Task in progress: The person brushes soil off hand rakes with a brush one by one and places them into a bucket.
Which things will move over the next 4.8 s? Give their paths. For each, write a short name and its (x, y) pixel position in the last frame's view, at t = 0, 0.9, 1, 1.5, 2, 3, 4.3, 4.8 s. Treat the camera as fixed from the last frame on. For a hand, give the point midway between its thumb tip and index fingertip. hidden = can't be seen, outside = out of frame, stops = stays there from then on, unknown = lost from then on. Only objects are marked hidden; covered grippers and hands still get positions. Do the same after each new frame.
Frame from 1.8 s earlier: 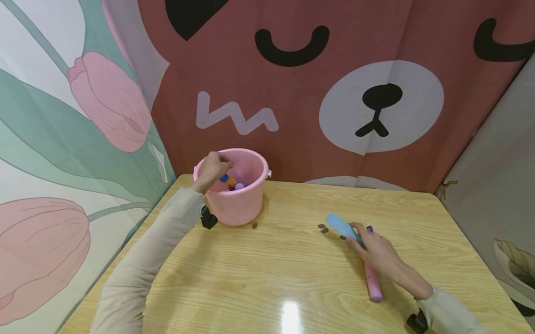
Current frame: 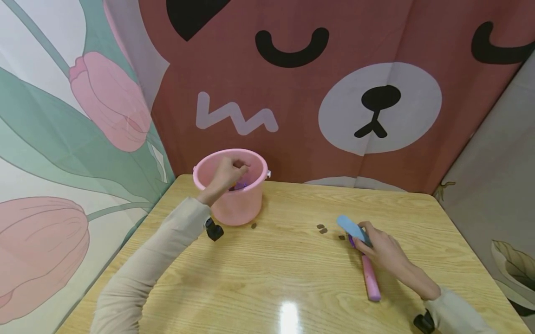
light blue brush: (355, 231) (365, 233) (366, 233) (369, 234) (369, 234) (369, 235) (382, 234) (384, 234)
left hand: (250, 167) (266, 175) (269, 176) (279, 180) (293, 191) (310, 218) (338, 246) (355, 264)
right hand: (359, 233) (368, 234) (369, 234) (371, 236) (371, 236) (373, 237) (388, 237) (389, 237)

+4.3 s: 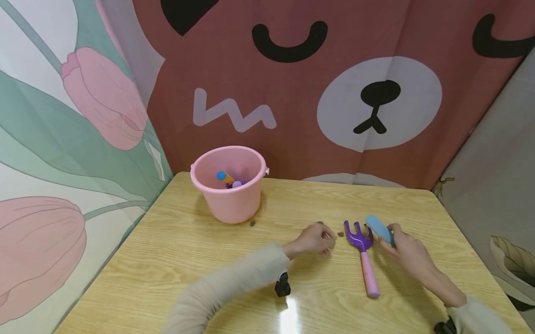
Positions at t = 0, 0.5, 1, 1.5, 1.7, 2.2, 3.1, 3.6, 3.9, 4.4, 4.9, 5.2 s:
light blue brush: (381, 231) (383, 231) (382, 231) (382, 231) (382, 231) (381, 232) (379, 232) (377, 232) (376, 232) (373, 231) (368, 228) (361, 227)
purple hand rake with pink handle: (365, 258) (365, 258) (365, 258) (366, 258) (365, 258) (364, 258) (356, 249) (348, 246) (343, 244) (338, 243) (329, 237) (322, 234)
left hand: (337, 244) (354, 261) (361, 269) (365, 270) (367, 271) (365, 271) (358, 264) (352, 256) (349, 255) (343, 257) (334, 249) (328, 244)
right hand: (387, 234) (389, 234) (388, 234) (387, 233) (388, 233) (386, 235) (384, 234) (381, 235) (380, 235) (377, 234) (371, 230) (364, 228)

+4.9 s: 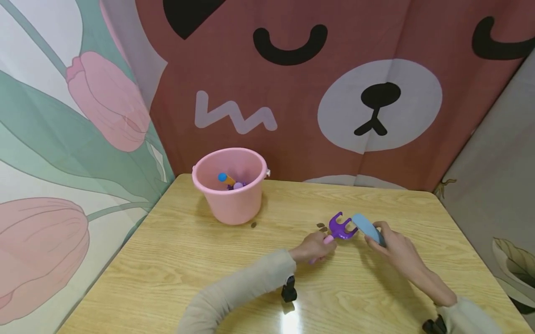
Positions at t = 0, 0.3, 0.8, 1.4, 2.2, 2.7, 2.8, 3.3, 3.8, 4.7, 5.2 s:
light blue brush: (369, 229) (362, 228) (357, 226) (342, 223) (343, 219) (355, 218) (355, 219) (354, 221) (354, 223) (352, 223) (341, 219)
purple hand rake with pink handle: (329, 238) (323, 235) (317, 232) (314, 227) (310, 226) (307, 225) (307, 223) (306, 226) (308, 226) (310, 228) (313, 231)
left hand: (335, 250) (329, 246) (324, 240) (320, 236) (318, 235) (313, 232) (313, 230) (314, 232) (316, 232) (319, 233) (322, 240)
right hand: (372, 231) (365, 230) (359, 227) (347, 225) (349, 222) (360, 220) (360, 220) (359, 222) (359, 224) (356, 225) (345, 222)

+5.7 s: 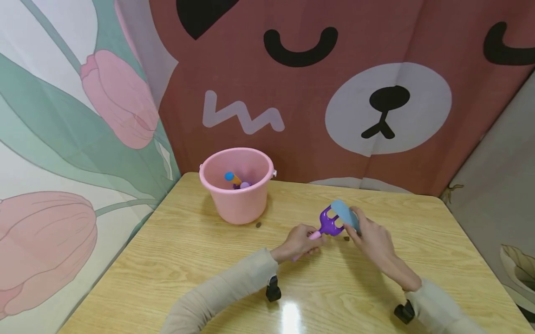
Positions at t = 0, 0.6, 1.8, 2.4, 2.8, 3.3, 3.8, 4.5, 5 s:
light blue brush: (347, 216) (342, 218) (351, 224) (352, 227) (353, 228) (354, 230) stops
purple hand rake with pink handle: (318, 234) (319, 233) (308, 218) (301, 202) (294, 189) (276, 170) (260, 163) (241, 164) (242, 169)
left hand: (327, 243) (327, 244) (315, 226) (309, 209) (302, 196) (280, 176) (263, 171) (246, 171) (243, 172)
right hand: (349, 219) (345, 220) (355, 224) (356, 229) (356, 231) stops

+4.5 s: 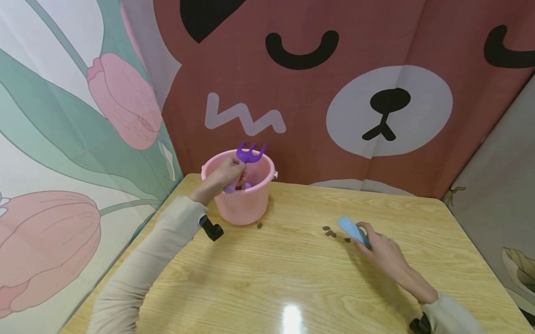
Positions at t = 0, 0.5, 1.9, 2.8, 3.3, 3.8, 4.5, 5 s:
light blue brush: (354, 233) (356, 233) (356, 234) (358, 231) (369, 228) (374, 230) (376, 234) (386, 245)
purple hand rake with pink handle: (242, 165) (243, 170) (243, 182) (247, 184) (247, 184) hidden hidden hidden
left hand: (247, 172) (245, 173) (244, 169) (251, 168) (251, 166) (256, 169) (261, 175) (265, 180)
right hand: (358, 234) (360, 234) (359, 235) (364, 233) (375, 231) (376, 229) (379, 235) (385, 239)

